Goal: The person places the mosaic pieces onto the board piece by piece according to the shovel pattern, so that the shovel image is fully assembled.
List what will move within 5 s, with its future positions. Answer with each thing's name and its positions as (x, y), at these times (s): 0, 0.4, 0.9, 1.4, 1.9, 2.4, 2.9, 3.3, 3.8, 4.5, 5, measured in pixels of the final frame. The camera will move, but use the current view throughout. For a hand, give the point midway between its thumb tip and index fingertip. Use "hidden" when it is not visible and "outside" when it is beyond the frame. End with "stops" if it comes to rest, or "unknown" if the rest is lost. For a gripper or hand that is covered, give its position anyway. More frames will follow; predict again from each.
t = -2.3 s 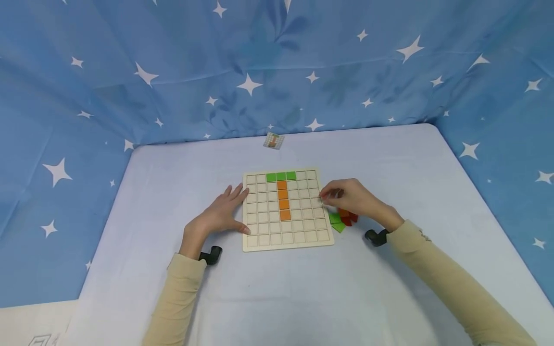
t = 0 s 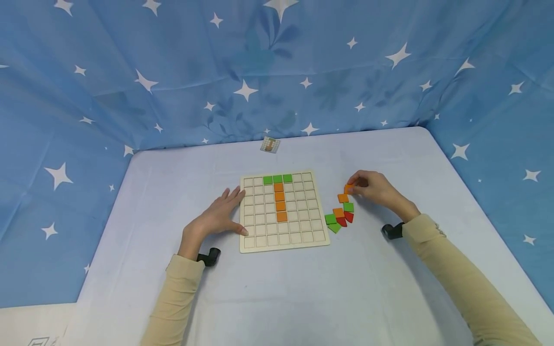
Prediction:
orange square tile: (349, 188) (349, 189) (346, 194) (338, 196) (327, 202) (316, 205) (307, 210) (301, 213) (294, 214) stops
right hand: (354, 188) (354, 186) (352, 194) (345, 198) (333, 204) (323, 206) (313, 211) (307, 215) (299, 216) stops

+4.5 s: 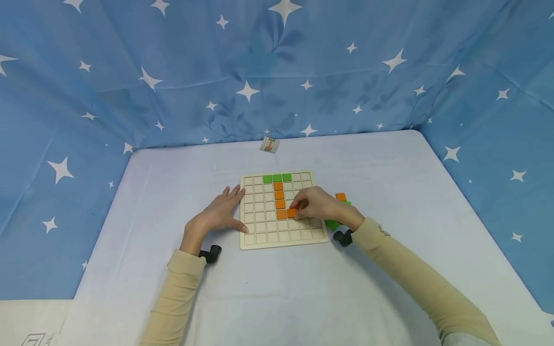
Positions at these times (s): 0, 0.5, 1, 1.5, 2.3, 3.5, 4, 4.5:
orange square tile: hidden hidden hidden hidden (338, 210) (337, 210) (333, 206) (324, 206)
right hand: (297, 216) (297, 216) (301, 213) (315, 210) (338, 209) (338, 207) (338, 204) (329, 207)

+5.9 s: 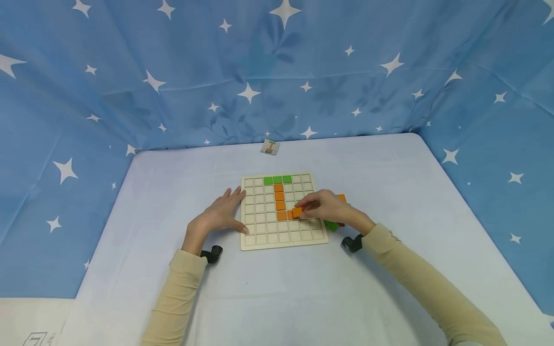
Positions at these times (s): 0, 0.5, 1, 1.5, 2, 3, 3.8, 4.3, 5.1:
orange square tile: (297, 212) (288, 212) (282, 212) (274, 215) stops
right hand: (302, 213) (293, 213) (285, 214) (277, 216) (275, 218) (275, 217) (291, 212) (312, 209) (335, 203)

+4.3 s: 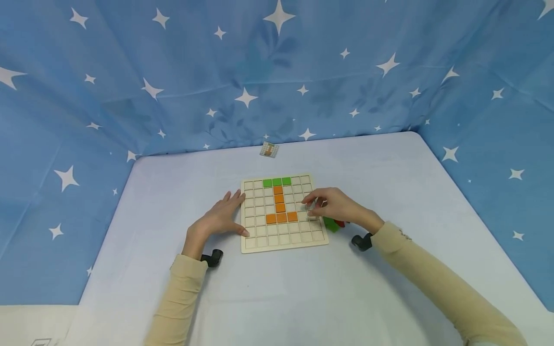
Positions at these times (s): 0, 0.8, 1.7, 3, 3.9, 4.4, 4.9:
orange square tile: hidden hidden (341, 199) (333, 198) (320, 203) (311, 209) (304, 213)
right hand: (310, 210) (334, 204) (344, 199) (339, 198) (324, 204) (316, 210) (309, 214)

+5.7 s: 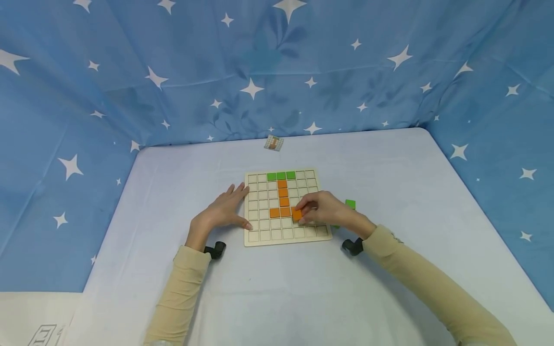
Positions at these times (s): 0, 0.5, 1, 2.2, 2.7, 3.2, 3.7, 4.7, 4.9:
orange square tile: (297, 215) (290, 220) stops
right hand: (302, 218) (295, 222) (293, 225) (292, 224) (300, 220) (316, 217) (329, 218) (334, 216) (335, 214)

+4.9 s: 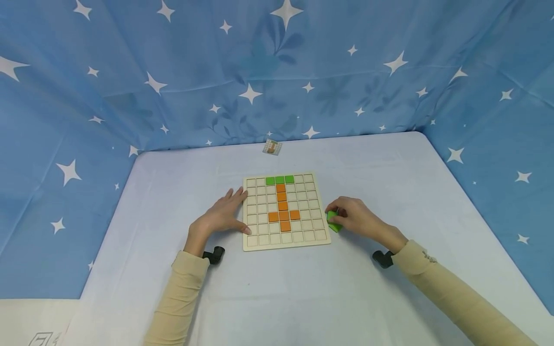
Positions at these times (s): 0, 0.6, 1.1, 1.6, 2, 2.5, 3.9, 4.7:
green square tile: (332, 217) (327, 215) (323, 212) (316, 216) (311, 218) (305, 223) (296, 225) (296, 225)
right hand: (333, 217) (333, 213) (330, 212) (323, 217) (319, 220) (311, 225) (302, 227) (317, 225)

